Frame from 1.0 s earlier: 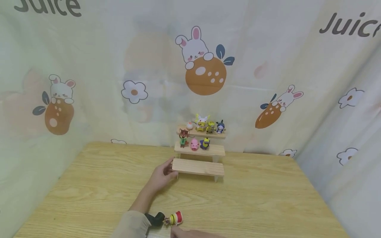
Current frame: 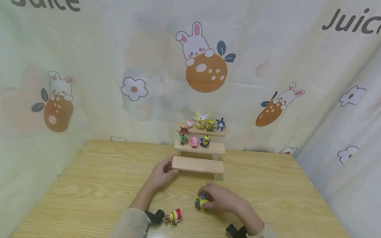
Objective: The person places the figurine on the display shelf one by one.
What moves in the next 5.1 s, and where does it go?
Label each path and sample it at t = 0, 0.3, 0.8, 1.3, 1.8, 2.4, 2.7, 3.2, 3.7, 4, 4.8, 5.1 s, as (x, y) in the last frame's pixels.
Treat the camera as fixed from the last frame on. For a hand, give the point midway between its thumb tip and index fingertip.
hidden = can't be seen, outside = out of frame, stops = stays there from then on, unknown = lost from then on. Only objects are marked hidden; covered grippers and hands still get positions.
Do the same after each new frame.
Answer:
yellow minion figurine with goggles: (201, 204) (201, 195) (208, 190) (208, 185) (209, 180) (213, 169) (217, 159) (217, 143) (215, 142) (214, 142) (217, 142) (217, 143)
small blue figurine: (202, 197) (203, 190) (205, 189) (206, 188) stops
right hand: (205, 199) (206, 190) (212, 186) (213, 179) (214, 175) (219, 166) (223, 156) (222, 140) (222, 139) (221, 139) (222, 141) (222, 142)

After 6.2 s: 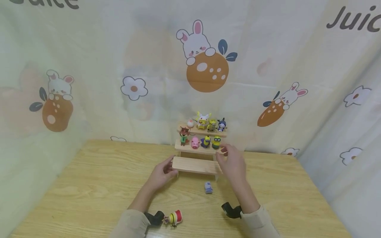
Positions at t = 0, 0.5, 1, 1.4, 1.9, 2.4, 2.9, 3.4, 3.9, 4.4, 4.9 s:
small blue figurine: (208, 188) (207, 185) (204, 188) (200, 191) (197, 189) (196, 186) (192, 173) (185, 159) (183, 158) stops
right hand: (223, 149) (211, 184) (210, 189) (206, 191) (199, 186) (199, 184) (196, 170) (190, 157) (187, 157) stops

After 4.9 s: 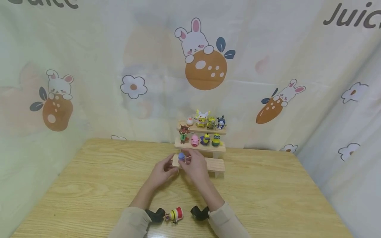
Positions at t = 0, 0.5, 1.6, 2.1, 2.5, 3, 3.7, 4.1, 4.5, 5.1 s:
red and yellow figurine with antlers: (175, 215) (175, 215) (187, 198) (186, 197) (188, 193) (191, 180) (194, 164) (195, 158) (191, 161) (191, 162)
right hand: (187, 154) (181, 185) (195, 199) (192, 201) (194, 193) (195, 179) (196, 163) (199, 152) (198, 156) (195, 165)

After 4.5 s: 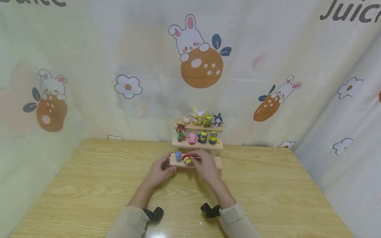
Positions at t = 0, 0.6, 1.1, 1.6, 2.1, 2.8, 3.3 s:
right hand: (196, 155) (192, 164) (193, 160) (197, 156) stops

